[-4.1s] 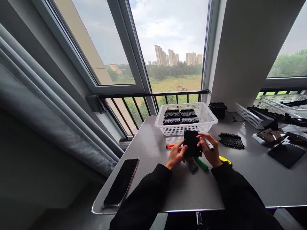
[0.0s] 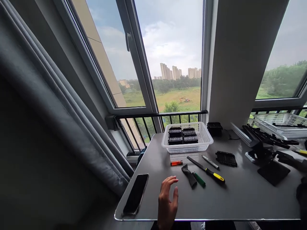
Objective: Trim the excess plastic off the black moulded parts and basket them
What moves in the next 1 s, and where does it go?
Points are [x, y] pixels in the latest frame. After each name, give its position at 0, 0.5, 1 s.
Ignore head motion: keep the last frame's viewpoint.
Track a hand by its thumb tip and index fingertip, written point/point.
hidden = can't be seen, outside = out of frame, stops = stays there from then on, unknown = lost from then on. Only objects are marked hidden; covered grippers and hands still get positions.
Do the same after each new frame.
left hand: [176, 188]/[179, 182] [186, 199]/[189, 194] [182, 185]/[184, 182]

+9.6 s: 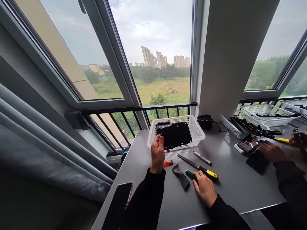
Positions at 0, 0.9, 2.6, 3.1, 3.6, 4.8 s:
right hand: [195, 180]/[192, 176] [198, 165]/[196, 163] [252, 146]/[244, 145] unknown

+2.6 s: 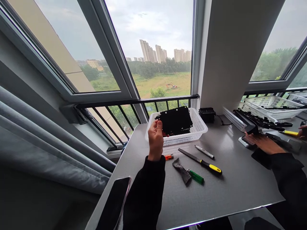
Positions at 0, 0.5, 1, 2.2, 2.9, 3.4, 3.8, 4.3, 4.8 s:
black moulded plastic plate: [175, 121] [176, 122] [174, 120] [178, 122] [185, 124] [186, 125] [186, 125] [183, 124] [186, 124]
green-handled trimming knife: [196, 176] [196, 176] [196, 176] [194, 171] [201, 122] [203, 122] [203, 123] [202, 133] [181, 144]
left hand: [162, 121]/[164, 122] [162, 120]/[165, 123] [160, 120]/[163, 122] [165, 121]/[167, 123] [170, 121]/[172, 123] [178, 126]/[177, 124] [180, 129]/[177, 126] [178, 128]/[173, 125] [181, 128]/[174, 127]

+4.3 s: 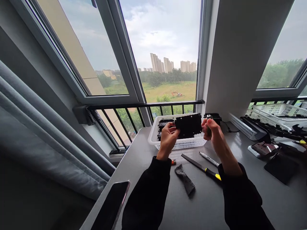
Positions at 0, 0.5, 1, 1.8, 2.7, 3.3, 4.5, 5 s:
black moulded plastic plate: [188, 126] [191, 125] [194, 124] [195, 125] [194, 124] [194, 124] [194, 121] [192, 128]
green-handled trimming knife: [209, 130] [186, 141] [191, 139] [189, 140] [200, 131] [209, 127] [213, 125] [211, 125]
left hand: [183, 129]/[178, 126] [186, 129]/[179, 128] [187, 131]/[183, 126] [185, 136]/[185, 126] [185, 132]/[183, 123] [183, 132]/[181, 122] [187, 132]/[181, 123] [189, 130]/[183, 126]
right hand: [205, 120]/[203, 127] [186, 132]/[187, 142] [191, 130]/[192, 139] [189, 130]/[190, 140] [202, 127]/[203, 133] [212, 123]/[212, 130] [202, 121]/[209, 123] [201, 123]/[206, 127]

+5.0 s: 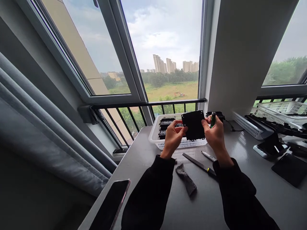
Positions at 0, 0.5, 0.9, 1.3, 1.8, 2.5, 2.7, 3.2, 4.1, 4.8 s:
black moulded plastic plate: [194, 125] [188, 124] [192, 121] [194, 122] [194, 122] [185, 115] [188, 118] [196, 122] stops
green-handled trimming knife: [213, 120] [203, 128] [195, 134] [199, 133] [196, 133] [209, 121] [213, 121] [223, 119] [189, 137] [200, 133]
left hand: [190, 127]/[185, 123] [187, 128]/[181, 127] [185, 130]/[183, 128] [184, 132]/[185, 129] [184, 132]/[185, 128] [183, 122]/[171, 121] [187, 123]/[173, 115] [189, 128]/[184, 119] [180, 129]/[182, 123] [178, 127]/[181, 121]

